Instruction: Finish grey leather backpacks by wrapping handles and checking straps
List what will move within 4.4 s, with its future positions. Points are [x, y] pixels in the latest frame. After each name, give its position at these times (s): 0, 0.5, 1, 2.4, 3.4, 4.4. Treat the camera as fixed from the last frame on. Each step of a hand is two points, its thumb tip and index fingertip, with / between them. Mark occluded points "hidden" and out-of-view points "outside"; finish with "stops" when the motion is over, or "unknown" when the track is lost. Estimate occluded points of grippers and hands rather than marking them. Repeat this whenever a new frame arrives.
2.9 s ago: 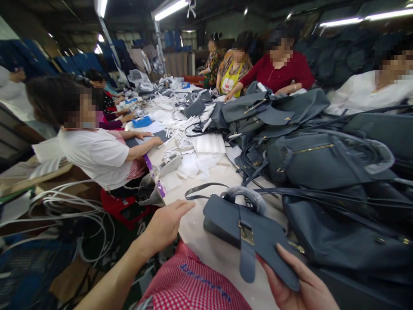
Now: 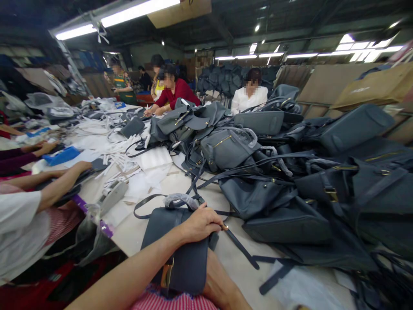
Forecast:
left hand: [220, 227]/[224, 232] [221, 235]/[225, 239] [221, 236]/[219, 239] [221, 228]/[217, 238] [218, 230]/[220, 237] [219, 232]/[223, 237]
right hand: [181, 261]/[175, 254] [231, 239]/[227, 230] [226, 236]/[229, 242] [226, 234]/[224, 227] [226, 233]/[226, 234] [227, 240]/[222, 238]

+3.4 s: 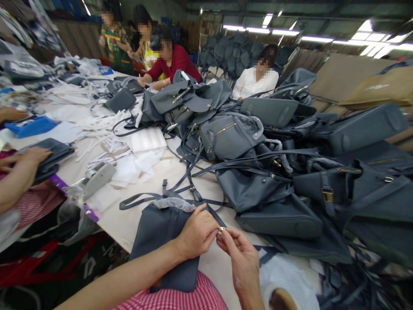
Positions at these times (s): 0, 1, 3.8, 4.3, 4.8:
grey leather backpack: [165, 244] [165, 243] [186, 225] [186, 223] [192, 229]
left hand: [216, 229]/[217, 235] [216, 229]/[220, 234] [171, 227]/[162, 210] [184, 235]/[171, 222] [182, 235]/[174, 221]

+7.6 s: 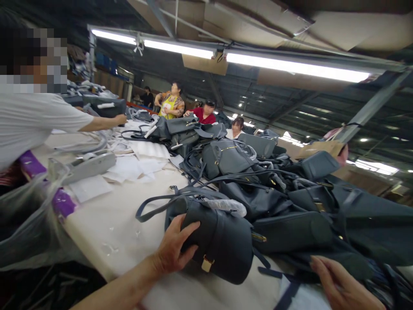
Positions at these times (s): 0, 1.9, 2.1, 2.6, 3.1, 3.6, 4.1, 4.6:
grey leather backpack: [212, 239] [206, 234] [208, 251] [207, 271] [206, 256] [209, 268] [211, 272] [214, 273]
left hand: [190, 244]/[197, 224] [213, 275]/[214, 273] [210, 280]/[216, 270] [211, 306]/[221, 285] [209, 280]/[212, 263] outside outside outside

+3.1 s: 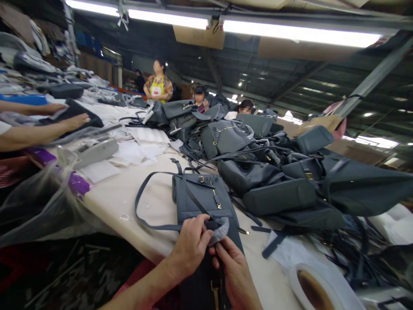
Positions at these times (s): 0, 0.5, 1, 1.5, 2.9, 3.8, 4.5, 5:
grey leather backpack: [205, 215] [208, 223] [210, 226] [212, 227] [209, 222] [210, 221] [209, 226] [212, 238]
grey leather tag with gold eyelet: [216, 250] [218, 282] [219, 275] [213, 278] [215, 281] [221, 281] [214, 289] outside
left hand: [208, 231]/[211, 220] [221, 272]/[222, 277] [218, 280]/[213, 273] [214, 289]/[216, 287] [217, 307]/[218, 284] [214, 296]/[220, 301] [210, 278]/[217, 284] outside
right hand: [214, 240]/[211, 236] [219, 287]/[212, 286] [225, 302]/[217, 294] [219, 299]/[213, 284] [217, 293]/[224, 281] [221, 287]/[231, 275] [215, 293]/[221, 281] unknown

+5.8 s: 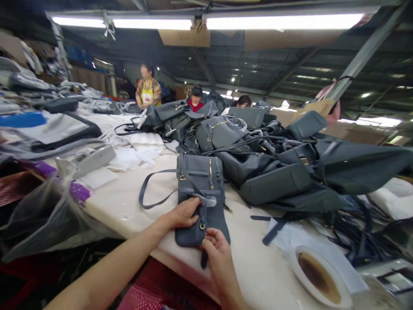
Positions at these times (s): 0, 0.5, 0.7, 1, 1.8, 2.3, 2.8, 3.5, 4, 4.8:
grey leather backpack: [201, 196] [197, 193] [197, 195] [200, 199] [198, 198] hidden hidden [183, 199] [181, 200] [180, 194]
grey leather tag with gold eyelet: [202, 230] [196, 230] [194, 254] [192, 269] hidden hidden hidden [166, 235] [167, 235] [153, 251]
white tissue paper sheet: [307, 244] [307, 244] [307, 244] [307, 244] [307, 244] [307, 244] [307, 244] [296, 234] [306, 224] [165, 254]
left hand: [197, 218]/[205, 209] [199, 237]/[197, 240] [199, 227]/[200, 227] [204, 228]/[203, 230] [203, 205]/[201, 211] unknown
right hand: [204, 241]/[208, 234] [196, 237]/[203, 232] [194, 262]/[202, 256] unknown

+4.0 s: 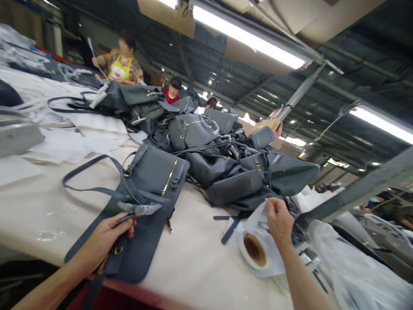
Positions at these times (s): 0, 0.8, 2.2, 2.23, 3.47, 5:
grey leather backpack: [142, 207] [140, 201] [143, 197] [143, 197] [144, 200] [141, 204]
grey leather tag with gold eyelet: [116, 256] [87, 289] [84, 283] [84, 283] [95, 300] hidden
white tissue paper sheet: [259, 226] [108, 289] [87, 305] [84, 307] outside outside
left hand: [138, 220]/[136, 224] [108, 251]/[100, 261] [107, 250]/[99, 256] [107, 251]/[99, 256] [107, 265]/[99, 275] [115, 263]/[113, 273]
right hand: [270, 202]/[268, 202] [121, 235]/[122, 243] [130, 244]/[125, 235] [129, 250]/[125, 238] [101, 285]/[117, 259] unknown

